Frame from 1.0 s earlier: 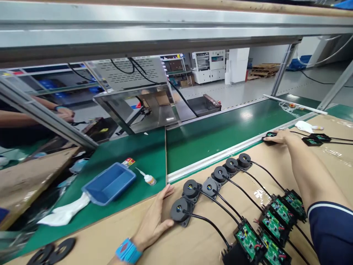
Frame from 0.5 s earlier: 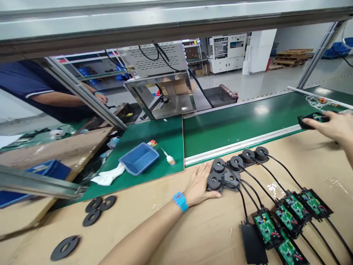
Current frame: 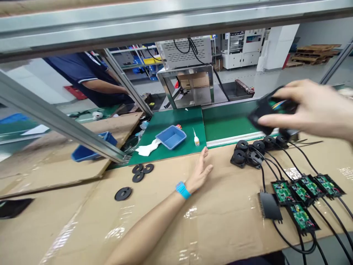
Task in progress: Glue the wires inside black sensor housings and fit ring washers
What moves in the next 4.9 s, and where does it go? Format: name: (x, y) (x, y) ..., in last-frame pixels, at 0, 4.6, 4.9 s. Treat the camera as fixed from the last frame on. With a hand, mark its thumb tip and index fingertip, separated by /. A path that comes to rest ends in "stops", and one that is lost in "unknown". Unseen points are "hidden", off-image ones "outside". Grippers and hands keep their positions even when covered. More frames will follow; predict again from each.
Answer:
black sensor housing with cable: (273, 114) (171, 199) (177, 199)
black sensor housing with cable: (280, 102) (173, 176) (173, 176)
white glue bottle: (196, 140) (213, 193) (209, 175)
left hand: (212, 166)/(206, 148) (178, 213)/(172, 187) (187, 210)/(181, 185)
right hand: (261, 120)/(269, 100) (212, 194)/(213, 198) (207, 176)/(210, 177)

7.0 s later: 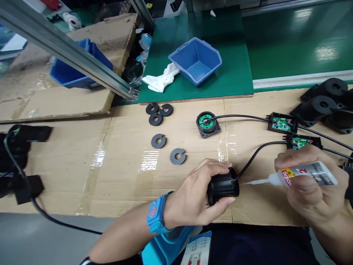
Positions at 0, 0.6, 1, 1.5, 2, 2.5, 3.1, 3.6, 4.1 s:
black sensor housing with cable: (223, 187) (225, 188) (225, 188) (225, 188) (226, 186) (232, 186) (238, 187) stops
white glue bottle: (302, 176) (299, 181) (298, 182) (298, 181) (307, 185) (310, 172) (290, 177) (290, 175) (291, 185)
left hand: (232, 202)/(229, 174) (234, 206)/(231, 177) (234, 205)/(231, 176) (232, 207)/(228, 171) (233, 212)/(228, 167) (239, 214)/(240, 172) (239, 214)/(244, 172) stops
right hand: (291, 178)/(281, 167) (282, 185)/(273, 172) (281, 186)/(272, 174) (275, 183)/(270, 172) (286, 184)/(281, 172) (305, 169)/(285, 163) (276, 183)/(268, 173) (275, 183)/(268, 171) (280, 201)/(269, 178)

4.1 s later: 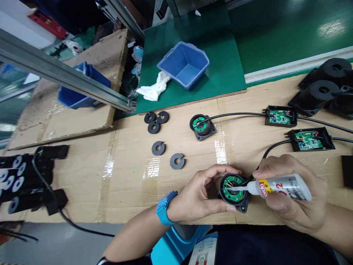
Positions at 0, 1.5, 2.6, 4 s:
black sensor housing with cable: (201, 126) (201, 126) (201, 126) (202, 166)
white glue bottle: (279, 187) (280, 183) (289, 174) hidden
left hand: (237, 218)/(240, 174) (238, 219)/(239, 175) (236, 213)/(240, 177) (213, 171)/(211, 151)
right hand: (266, 205)/(259, 180) (260, 191)/(259, 178) (271, 173)/(266, 168) unknown

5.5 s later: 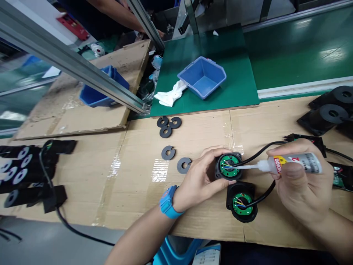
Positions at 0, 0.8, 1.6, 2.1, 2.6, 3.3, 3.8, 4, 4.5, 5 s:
black sensor housing with cable: (242, 202) (242, 202) (242, 202) (242, 202) (236, 199) (243, 199) (241, 201) (241, 204) (242, 200) (243, 199)
black sensor housing with cable: (228, 167) (233, 170) (228, 158) stops
white glue bottle: (291, 164) (281, 166) (285, 118) (237, 81) (234, 87) stops
black split ring washer: (184, 165) (184, 165) (184, 165) (186, 165) (201, 178) (231, 207) (224, 216) (237, 214) (242, 207) (244, 204)
left hand: (235, 182)/(233, 153) (237, 185)/(237, 154) (192, 158)/(186, 139) (192, 173)/(188, 166) (253, 237)/(222, 212) (257, 222)/(230, 216) (235, 238)/(228, 219) (249, 234)/(241, 213) (251, 221)/(248, 192) (251, 220)/(248, 196)
right hand: (280, 162)/(272, 155) (265, 167)/(263, 157) (278, 111)/(274, 103) (233, 86)/(238, 80) (261, 181)/(256, 173) (265, 193)/(275, 201) (269, 202)/(276, 207) (268, 200)/(276, 208) (267, 198)/(275, 204) (260, 214)/(259, 191)

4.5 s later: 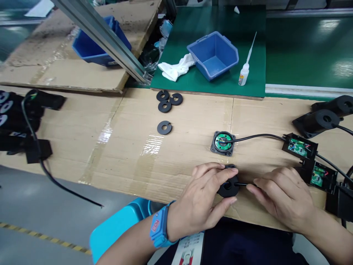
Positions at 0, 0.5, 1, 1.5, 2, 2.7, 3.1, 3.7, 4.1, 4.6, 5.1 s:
left hand: (232, 198)/(235, 173) (232, 198)/(234, 178) (227, 184)/(234, 171) (228, 174)/(230, 166) (229, 177)/(231, 168) (223, 180)/(228, 174) (223, 181)/(227, 167) (227, 179)/(228, 165) (223, 187)/(233, 177) (220, 185)/(230, 177) (222, 194)/(230, 190)
right hand: (251, 182)/(257, 188) (241, 194)/(245, 175) (237, 183)/(242, 177) (237, 184)/(239, 173) (236, 185)/(238, 177) (231, 187)/(238, 179) (234, 181)/(241, 178) (235, 180)/(243, 178) (235, 180)/(242, 178) (235, 180)/(243, 178) (238, 179)/(240, 176)

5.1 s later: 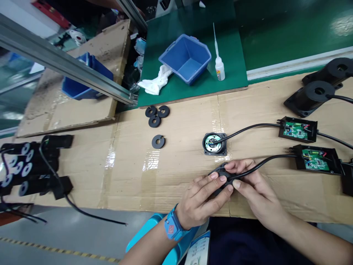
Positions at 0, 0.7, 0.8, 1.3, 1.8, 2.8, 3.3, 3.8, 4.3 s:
black sensor housing with cable: (222, 180) (223, 179) (221, 178) (218, 174) (217, 174) (222, 177) (219, 178) (221, 181) (221, 181)
black sensor housing with cable: (215, 144) (215, 144) (215, 143) (210, 136) (210, 138) (213, 145) stops
left hand: (222, 195)/(230, 189) (230, 199)/(234, 186) (230, 199)/(234, 187) (228, 193)/(235, 185) (227, 196)/(234, 186) (225, 199)/(238, 189) (218, 190)/(235, 183) (215, 199)/(220, 185) (163, 147)/(159, 139)
right hand: (236, 177)/(236, 174) (227, 135)/(229, 131) (222, 137)/(228, 134) (218, 131)/(218, 135) (224, 138)/(212, 140) (231, 136)/(226, 132) (241, 170)/(235, 162) unknown

